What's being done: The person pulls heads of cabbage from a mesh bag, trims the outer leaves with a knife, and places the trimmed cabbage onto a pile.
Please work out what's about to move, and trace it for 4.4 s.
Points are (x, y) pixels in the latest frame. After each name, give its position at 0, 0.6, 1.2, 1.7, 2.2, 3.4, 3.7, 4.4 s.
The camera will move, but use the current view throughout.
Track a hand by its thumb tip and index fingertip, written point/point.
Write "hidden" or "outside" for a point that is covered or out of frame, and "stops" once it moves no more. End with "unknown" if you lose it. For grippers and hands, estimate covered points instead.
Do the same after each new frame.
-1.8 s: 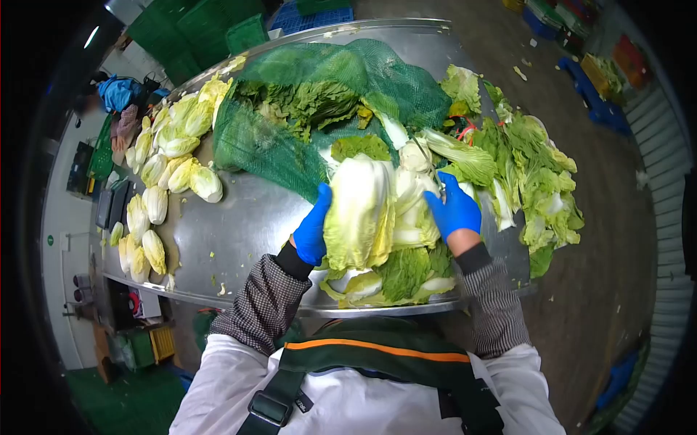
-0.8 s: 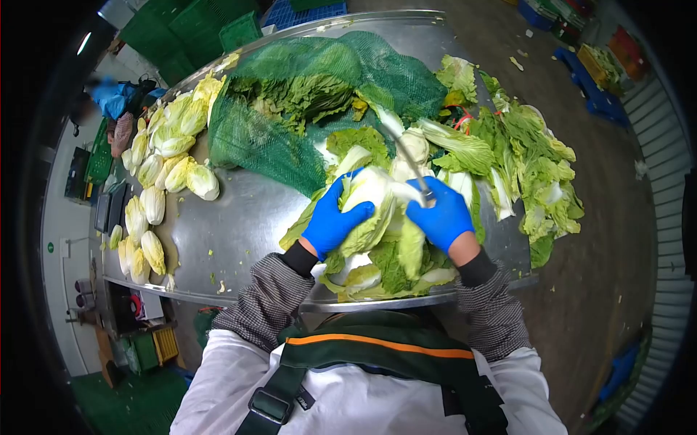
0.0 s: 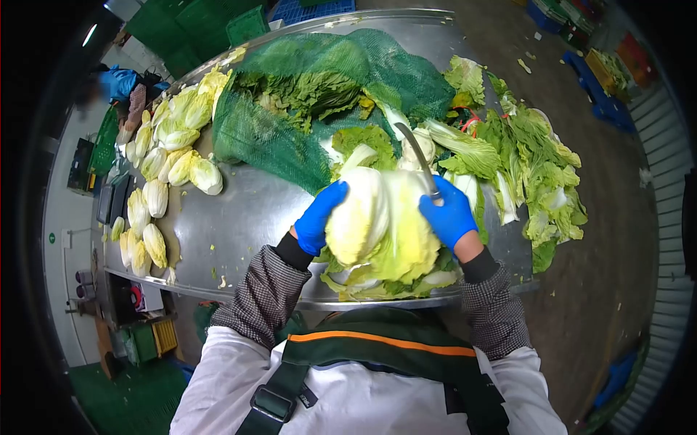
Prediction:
curved knife: (420, 161) (343, 179) (334, 183) (376, 225) hidden hidden (458, 170) hidden
small napa cabbage: (356, 215) (338, 221) (253, 228) (166, 238) stops
medium napa cabbage: (326, 97) (326, 97) (326, 97) (326, 97) (318, 104) (340, 112) (368, 203) (373, 221)
bunch of loose cabbage leaves: (392, 277) (392, 277) (392, 277) (400, 207) (502, 160) (541, 172) stops
left hand: (344, 183)/(368, 181) (306, 189)/(339, 188) (211, 217)/(232, 204) (296, 111)/(292, 102) (298, 75)/(299, 78) (312, 99)/(317, 95) (356, 202)/(352, 147) (360, 234)/(355, 181)
right hand: (414, 201)/(425, 177) (342, 217)/(357, 191) (339, 220)/(351, 187) (399, 240)/(389, 211) (517, 169)/(516, 147) (500, 183)/(510, 168) (456, 199)/(456, 185) (427, 215)/(426, 214)

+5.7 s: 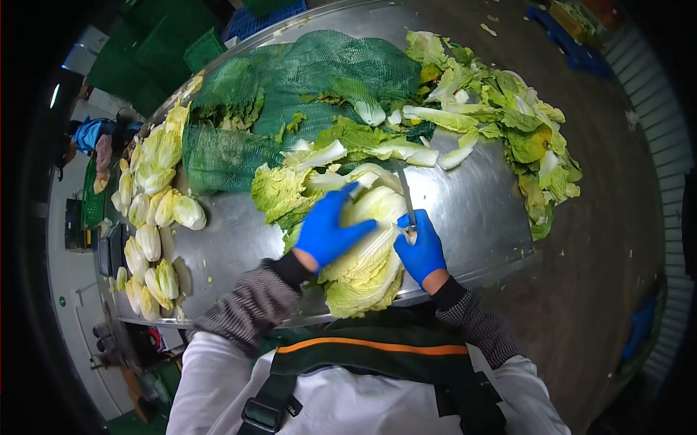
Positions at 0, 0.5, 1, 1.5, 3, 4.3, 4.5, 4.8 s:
curved knife: (407, 198) (411, 186) (392, 198) (372, 210) (418, 166) (359, 178) (368, 192) (392, 173)
medium napa cabbage: (365, 241) (369, 222) (351, 227) (334, 237) (311, 231) (339, 230) (335, 231) (313, 226)
bunch of pale cabbage leaves: hidden hidden (395, 256) (408, 249) (394, 238) (409, 268) (409, 268) (388, 257)
left hand: (372, 228)/(355, 186) (381, 216)/(353, 174) (357, 209)/(355, 184) (345, 252)/(317, 196) (266, 211)/(305, 198) (342, 232)/(315, 189) (346, 235)/(310, 187) (284, 214)/(300, 194)
right hand: (395, 237)/(407, 224) (399, 216)/(417, 192) (418, 206)/(427, 181) (375, 237)/(377, 222) (409, 208)/(417, 181) (359, 226)/(371, 182) (360, 224)/(370, 189) (395, 230)/(387, 201)

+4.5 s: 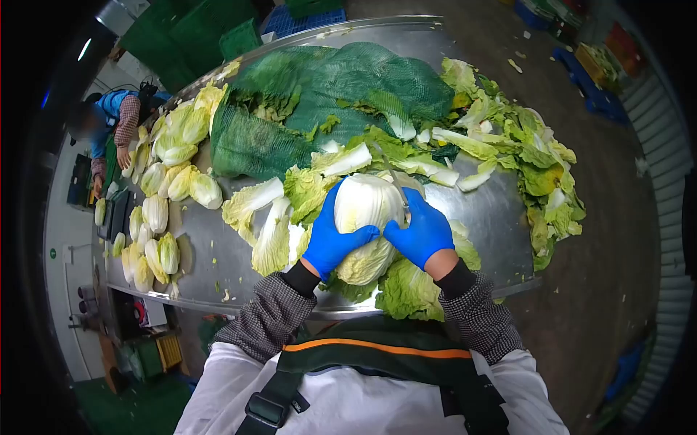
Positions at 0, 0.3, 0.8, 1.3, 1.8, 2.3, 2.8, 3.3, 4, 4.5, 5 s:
curved knife: (401, 196) (424, 182) (384, 176) (378, 187) (405, 195) (409, 168) (384, 209) (356, 200) (318, 188) (323, 183) hidden
medium napa cabbage: (365, 226) (344, 220) (355, 230) (355, 231) (371, 241) (315, 224) (348, 222) (318, 231) (317, 241) (310, 212) (190, 196)
bunch of pale cabbage leaves: (425, 272) (412, 257) (407, 265) (407, 265) (407, 265) (407, 265) (407, 265) (407, 265) (407, 265) (407, 265) (356, 219)
left hand: (376, 231)/(347, 183) (319, 203)/(332, 189) (312, 195)/(346, 184) (361, 239)/(334, 180) (364, 227)/(358, 191) (305, 186)/(345, 171) (353, 239)/(334, 180) (260, 188)/(312, 174) (272, 211)/(307, 204) (246, 211)/(265, 187) (166, 203)/(180, 195)
right hand: (390, 224)/(401, 194) (421, 233)/(414, 208) (371, 220)/(383, 190) (376, 241)/(386, 193) (400, 239)/(398, 212) (395, 217)/(418, 168) (366, 231)/(375, 193) (382, 220)/(397, 182) (321, 234)/(324, 189) (312, 198)/(314, 187) (298, 240)/(303, 212)

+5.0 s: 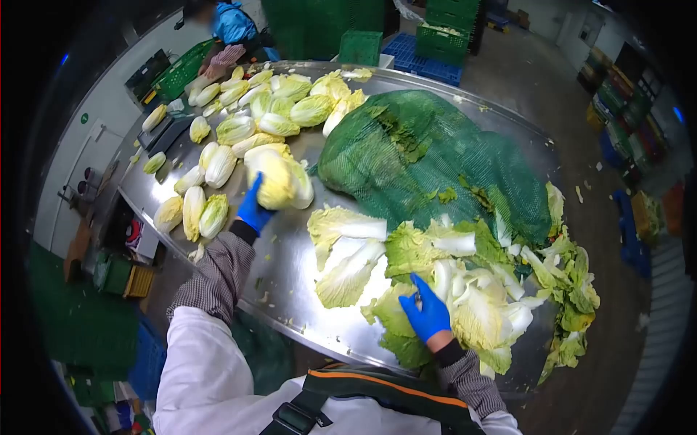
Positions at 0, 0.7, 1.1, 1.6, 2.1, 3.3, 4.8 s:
curved knife: hidden hidden hidden (464, 296) (480, 307) (516, 263) hidden
medium napa cabbage: (274, 176) (224, 165) stops
large napa cabbage: (376, 147) (376, 147) (376, 147) (422, 127) (429, 209) (478, 235) (456, 296)
green mesh bag: (433, 169) (433, 169) (428, 170) (434, 134) (424, 158) stops
bunch of pale cabbage leaves: (468, 310) (523, 320) (529, 310) (531, 324) stops
left hand: (260, 175)/(275, 174) (311, 148)/(305, 156) (321, 152)/(324, 164) (386, 17)/(377, 30) (307, 127)/(293, 110) (429, 253)/(422, 236) (425, 321)/(432, 269)
right hand: (403, 301)/(416, 276) (485, 333)/(509, 306) (465, 310)/(474, 293) (459, 311)/(468, 294) (470, 316)/(480, 300) (503, 277)/(505, 268) (481, 311)/(483, 308)

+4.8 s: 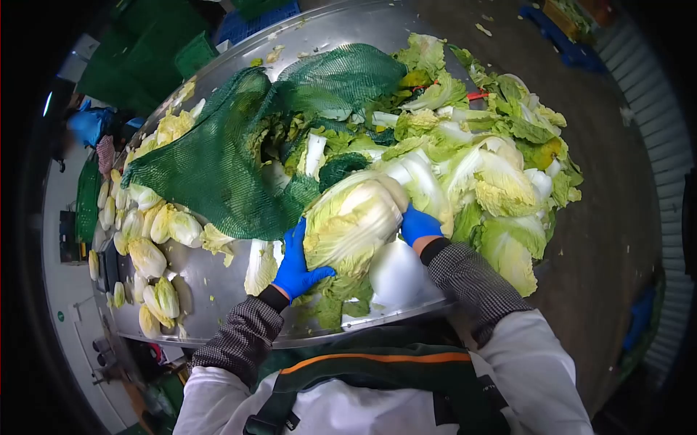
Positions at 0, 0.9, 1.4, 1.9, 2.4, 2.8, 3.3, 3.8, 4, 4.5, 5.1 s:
curved knife: hidden (404, 184) (398, 187) (400, 187) (426, 196) (465, 241) (412, 192) (414, 192) (411, 195) (469, 201) (393, 193)
large napa cabbage: (351, 228) (351, 228) (362, 243) (374, 246) (373, 252) (372, 236) (375, 230) (360, 230) (350, 225) (343, 217) (360, 266)
large ribbed cabbage leaf: hidden (329, 193) (251, 164) (258, 174) stops
left hand: (334, 274)/(302, 222) (308, 232)/(302, 213) (249, 204)/(220, 172) (370, 201)/(367, 177) (395, 230)/(412, 199) (276, 187)/(283, 163) (380, 219)/(361, 185) (366, 199)/(359, 176) (359, 186)/(345, 165) (359, 189)/(349, 155) (334, 243)/(325, 196)
right hand: (403, 218)/(406, 213) (411, 216)/(416, 204) (393, 230)/(406, 210) (399, 220)/(409, 198) (401, 232)/(416, 223) (429, 297)/(437, 277) (400, 222)/(416, 214) (402, 228)/(411, 215) (397, 233)/(407, 216) (451, 243)/(455, 221) (386, 250)/(400, 210)

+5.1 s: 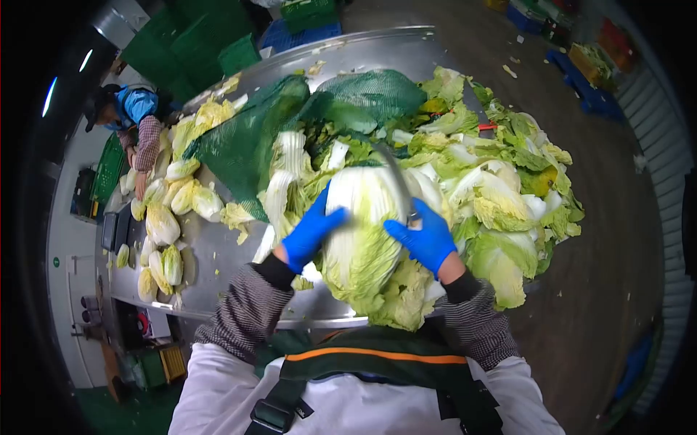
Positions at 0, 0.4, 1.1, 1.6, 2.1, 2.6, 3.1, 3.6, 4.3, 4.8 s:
curved knife: (399, 183) (417, 210) (412, 204) (384, 227) (376, 211) (364, 189) (381, 185) (435, 186) (404, 189) (369, 185)
large napa cabbage: (363, 234) (330, 238) (336, 249) (354, 240) (359, 237) (332, 251) (342, 258) (299, 225) (333, 243) (338, 238)
left hand: (345, 210)/(344, 179) (307, 234)/(320, 206) (314, 236)/(329, 210) (364, 256)/(336, 208) (365, 264)/(339, 215) (306, 240)/(322, 215) (306, 216)/(345, 213) (291, 196)/(330, 185) (299, 223)/(322, 209) (329, 236)/(331, 192)
right hand: (386, 226)/(403, 201) (413, 242)/(431, 210) (400, 245)/(401, 228) (396, 251)/(396, 245) (397, 246)/(397, 243) (364, 227)/(371, 196) (379, 234)/(377, 201) (419, 212)/(442, 170) (399, 226)/(405, 190) (372, 228)/(377, 201)

